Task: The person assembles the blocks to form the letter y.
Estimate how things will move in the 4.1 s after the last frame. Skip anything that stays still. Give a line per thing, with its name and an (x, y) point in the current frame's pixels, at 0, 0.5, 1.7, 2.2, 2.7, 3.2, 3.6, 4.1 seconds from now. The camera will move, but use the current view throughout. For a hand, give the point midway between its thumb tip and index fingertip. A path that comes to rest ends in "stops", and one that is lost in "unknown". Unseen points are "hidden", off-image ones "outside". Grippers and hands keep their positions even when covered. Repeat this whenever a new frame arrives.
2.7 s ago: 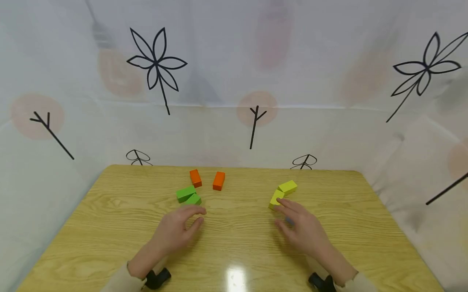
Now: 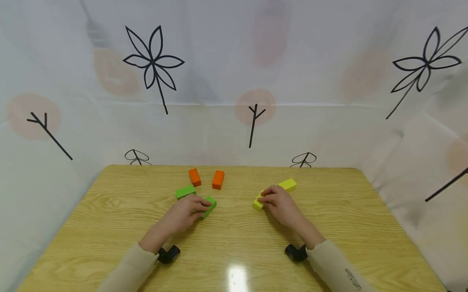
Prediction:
green rectangular block: (208, 207) (216, 209) (234, 212) stops
yellow rectangular block: (260, 201) (255, 201) (248, 200) (247, 200) (245, 199) stops
left hand: (214, 213) (221, 215) (240, 220) (239, 220) (239, 220) (240, 220) (242, 221) (244, 220)
right hand: (268, 203) (262, 203) (256, 202) (255, 202) stops

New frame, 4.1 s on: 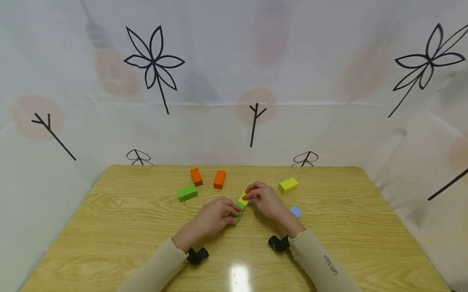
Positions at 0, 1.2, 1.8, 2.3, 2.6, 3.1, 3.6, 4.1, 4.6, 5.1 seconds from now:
light blue cube: (295, 213) (295, 213) (295, 213) (294, 215) (291, 215) (276, 222) (261, 227) (246, 232) (239, 232) (238, 232)
left hand: (246, 220) (245, 221) (243, 219) (242, 220) (242, 220) (242, 220) (242, 220) (243, 226) (242, 228) (240, 231)
right hand: (252, 201) (264, 197) (296, 205) (302, 211) (299, 215) (284, 222) (269, 228) (255, 233) (247, 234) (250, 224)

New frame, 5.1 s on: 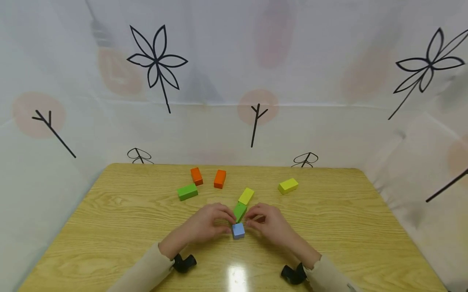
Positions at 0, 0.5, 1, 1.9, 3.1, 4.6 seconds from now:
light blue cube: (238, 231) (239, 231) (233, 229) (230, 226) stops
left hand: (240, 231) (242, 238) (237, 236) (235, 230) (235, 230) (198, 192)
right hand: (251, 223) (252, 206) stops

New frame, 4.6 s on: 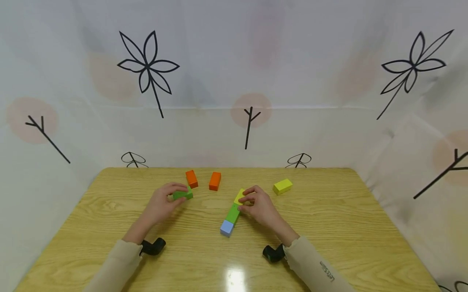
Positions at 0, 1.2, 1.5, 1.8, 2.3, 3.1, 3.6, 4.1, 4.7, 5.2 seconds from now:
green rectangular block: (183, 194) (194, 202) (204, 208) (210, 212) (215, 215) stops
left hand: (193, 197) (200, 203) (209, 207) (215, 211) (220, 214) (220, 215) (221, 214) (215, 195) (220, 183) (220, 190)

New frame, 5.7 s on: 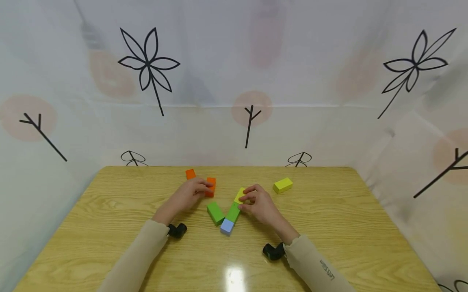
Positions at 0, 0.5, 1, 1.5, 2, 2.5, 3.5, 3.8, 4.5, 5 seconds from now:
orange rectangular block: (211, 187) (208, 192) (207, 198) stops
orange rectangular block: (191, 174) (191, 174) (191, 174) (191, 174) (191, 174) (191, 174) (192, 178) (192, 179) (190, 188) (189, 198)
left hand: (215, 194) (213, 199) (214, 204) (214, 204) (214, 204) (209, 197) (199, 184) (198, 184) (195, 193) (194, 203)

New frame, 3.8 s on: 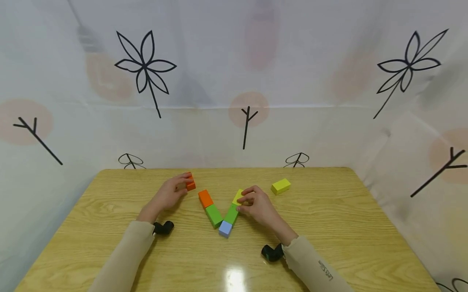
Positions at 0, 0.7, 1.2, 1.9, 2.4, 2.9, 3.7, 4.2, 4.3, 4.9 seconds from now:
orange rectangular block: (190, 181) (188, 190) (187, 200) (189, 220) (197, 238) (207, 243) (215, 243) stops
left hand: (196, 186) (194, 195) (192, 205) (196, 221) (205, 241) (216, 246) (224, 245) stops

